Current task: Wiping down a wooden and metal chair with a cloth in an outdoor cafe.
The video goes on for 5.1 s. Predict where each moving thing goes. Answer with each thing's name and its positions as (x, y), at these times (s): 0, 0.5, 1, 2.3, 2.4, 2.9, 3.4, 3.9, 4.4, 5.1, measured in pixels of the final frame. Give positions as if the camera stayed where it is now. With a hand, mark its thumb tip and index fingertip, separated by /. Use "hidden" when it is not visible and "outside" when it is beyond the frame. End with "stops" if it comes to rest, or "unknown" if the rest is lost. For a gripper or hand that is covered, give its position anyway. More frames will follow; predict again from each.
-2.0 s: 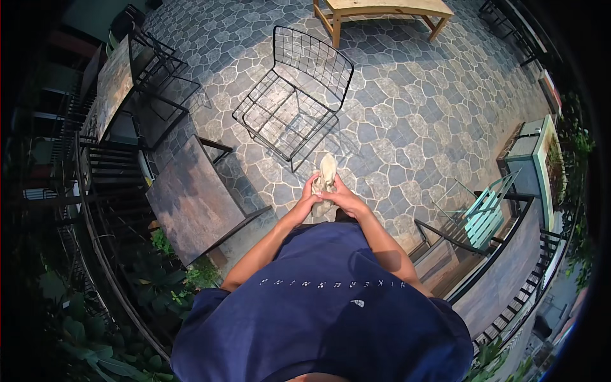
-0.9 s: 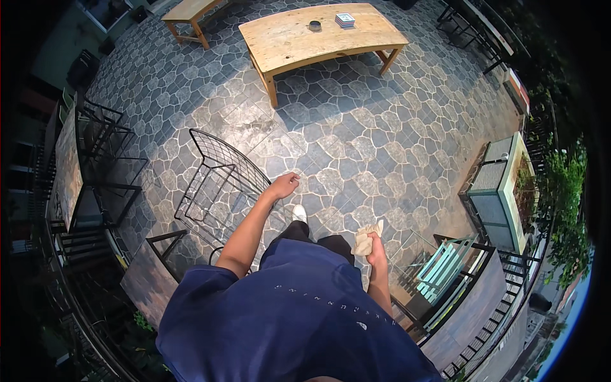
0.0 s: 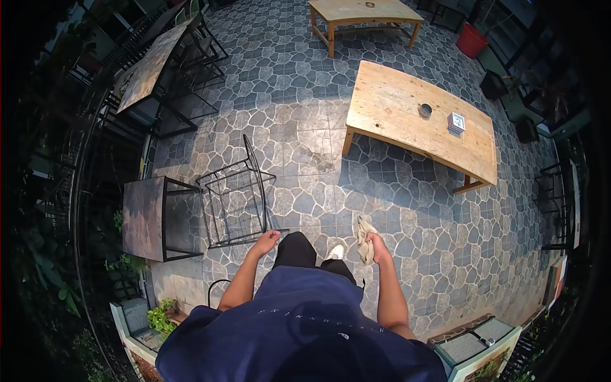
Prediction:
beige cleaning cloth: (365, 238) (330, 218) (288, 181) (270, 167) (266, 169) (235, 190) (222, 186) (205, 181) (226, 173) (227, 232)
black wire chair: (239, 199) (241, 204) (247, 202) (231, 207) (224, 209) (199, 224) (191, 227) (177, 228) stops
left hand: (278, 236)/(279, 234) (266, 236)/(267, 239) (276, 248)/(283, 250) (283, 248)/(283, 249) (275, 252)/(275, 254) (237, 269)/(237, 269) (212, 261)/(213, 261) (214, 245)/(216, 243) (287, 237)/(291, 233) (305, 188)/(304, 185)
right hand: (365, 240)/(361, 240) (322, 200)/(325, 213) (273, 174)/(284, 162) (262, 161)/(263, 166) (259, 164)/(259, 169) (225, 181)/(228, 185) (209, 178)/(215, 183) (193, 177)/(200, 184) (213, 170)/(218, 178) (226, 230)/(225, 233)

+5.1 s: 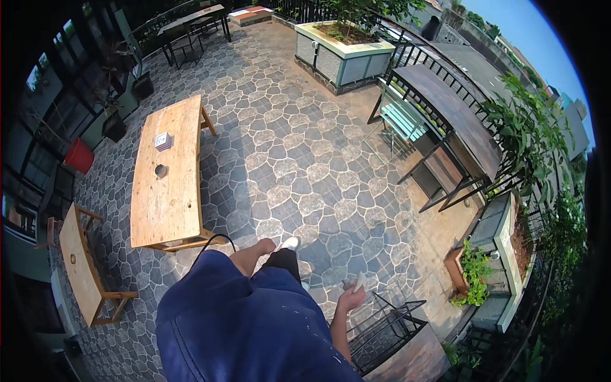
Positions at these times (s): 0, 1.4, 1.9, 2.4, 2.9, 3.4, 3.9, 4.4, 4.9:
beige cleaning cloth: (356, 285) hidden (289, 156) (233, 83) (240, 45) (233, 45) (224, 31) (227, 32) (220, 21)
left hand: (275, 247)/(272, 251) (230, 249)/(232, 252) (223, 197)/(224, 199) (235, 89)/(232, 85) (242, 46)/(241, 45) (226, 37)/(221, 39) (224, 31)/(222, 30) (225, 30)/(225, 25) (216, 22)/(219, 20)
right hand: (355, 286)/(359, 287) (346, 269)/(351, 267) (281, 160)/(289, 156) (229, 85)/(234, 71) (239, 53)/(248, 34) (232, 48)/(235, 41) (225, 33)/(226, 28) (227, 37)/(227, 37) (221, 22)/(225, 19)

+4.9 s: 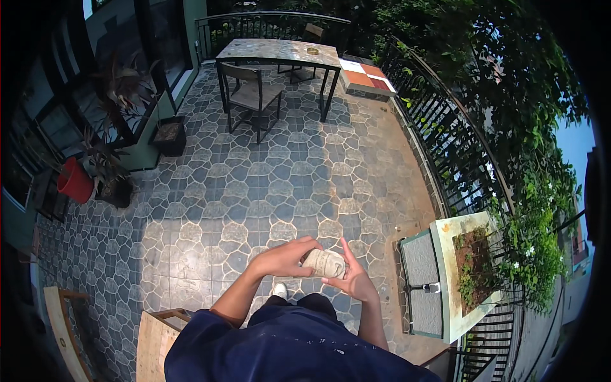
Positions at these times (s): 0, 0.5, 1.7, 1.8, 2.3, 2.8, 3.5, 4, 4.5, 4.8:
beige cleaning cloth: (325, 264) (301, 220) (320, 102) (320, 99) (323, 81) (345, 75) (375, 72) (363, 66) (367, 57) (360, 61)
left hand: (310, 273)/(322, 251) (293, 233)/(297, 214) (310, 103)/(313, 101) (310, 99)/(312, 98) (321, 86)/(317, 84) (346, 77)/(339, 73) (372, 71)/(369, 73) (367, 63)/(361, 67) (362, 57)/(355, 61) (349, 63)/(342, 67)
right hand: (323, 286)/(341, 240) (302, 216)/(302, 216) (329, 102)/(328, 103) (328, 100)/(328, 102) (324, 80)/(325, 80) (345, 77)/(346, 77) (373, 70)/(374, 74) (365, 65)/(364, 69) (365, 56)/(361, 53) (358, 59)/(356, 58)

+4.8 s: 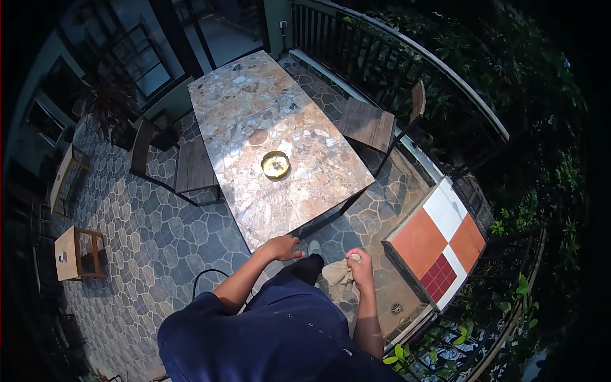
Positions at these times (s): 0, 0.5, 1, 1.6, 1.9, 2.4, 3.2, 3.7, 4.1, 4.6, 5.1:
beige cleaning cloth: (338, 273) (359, 235) (350, 217) (354, 222) (356, 216) (364, 205) (367, 201) (348, 217) (251, 257) (209, 297) (174, 271)
left hand: (304, 255)/(296, 244) (299, 217)/(293, 213) (266, 256)/(255, 267) (276, 242)/(284, 240) (283, 239)/(291, 238) (293, 233)/(300, 232) (271, 251)/(280, 247) (323, 223)/(315, 219) (258, 258)/(253, 248) (205, 305)/(200, 298) (169, 279)/(167, 273)
right hand: (349, 261)/(346, 256) (359, 209)/(357, 211) (353, 195)/(346, 203) (353, 194)/(343, 209) (357, 189)/(348, 201) (363, 181)/(355, 193) (366, 175)/(356, 189) (330, 202)/(331, 199) (247, 248)/(245, 240) (203, 279)/(206, 276) (169, 251)/(174, 266)

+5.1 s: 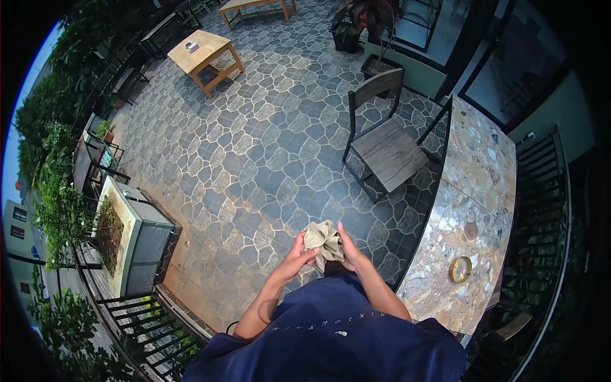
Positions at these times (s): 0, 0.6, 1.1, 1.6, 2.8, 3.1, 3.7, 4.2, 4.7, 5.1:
beige cleaning cloth: (324, 243) (363, 169) (369, 132) (369, 101) (397, 91) (382, 97) (351, 103) (311, 90) (318, 106) (379, 129)
wooden chair with black metal frame: (385, 143) (385, 143) (385, 143) (385, 143) (385, 134) (384, 135) (381, 132) (350, 115) (334, 105) (326, 115)
left hand: (319, 252)/(315, 234) (341, 187)/(344, 177) (338, 119)/(344, 116) (354, 103)/(357, 98) (383, 87)/(380, 94) (384, 91)/(380, 93) (355, 103)/(359, 104) (316, 88)/(320, 90) (307, 74)/(309, 70) (290, 63)/(287, 60)
right hand: (342, 224)/(321, 229) (367, 166)/(359, 164) (372, 127)/(374, 129) (362, 104)/(369, 100) (394, 90)/(388, 96) (380, 93)/(379, 97) (335, 104)/(356, 101) (298, 96)/(317, 88) (326, 102)/(320, 108) (376, 126)/(380, 129)

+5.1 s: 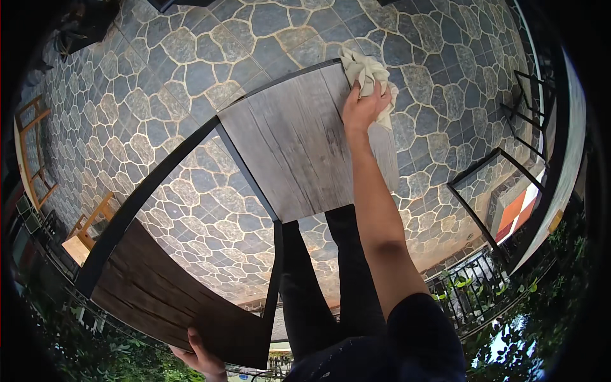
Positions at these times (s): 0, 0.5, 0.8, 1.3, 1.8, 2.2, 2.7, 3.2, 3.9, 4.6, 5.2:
beige cleaning cloth: (368, 80) (266, 131) (349, 76) (322, 110) (255, 158) (381, 145) (293, 163) (272, 200) (339, 181) (392, 169) (271, 234)
wooden chair with black metal frame: (267, 172) (272, 177) (269, 180) (266, 179) (271, 203) (283, 239) (282, 213) (285, 197) (278, 209) (279, 233) (271, 293)
left hand: (189, 334)/(168, 320) (199, 367)/(184, 363) (185, 375)/(178, 363) (185, 361)/(173, 347) (165, 348)/(154, 327) (165, 334)/(157, 311) (161, 335)/(155, 315) (160, 329)/(152, 309) (159, 334)/(152, 317) (164, 322)/(163, 310) (176, 311)/(177, 298)
right hand: (357, 79)/(366, 74) (267, 146)/(264, 142) (332, 84)/(341, 78) (319, 126)/(322, 114) (253, 169)/(251, 162) (373, 152)/(381, 148) (299, 177)/(288, 170) (269, 210)/(264, 204) (330, 200)/(331, 184) (379, 189)/(388, 175) (275, 240)/(273, 240)

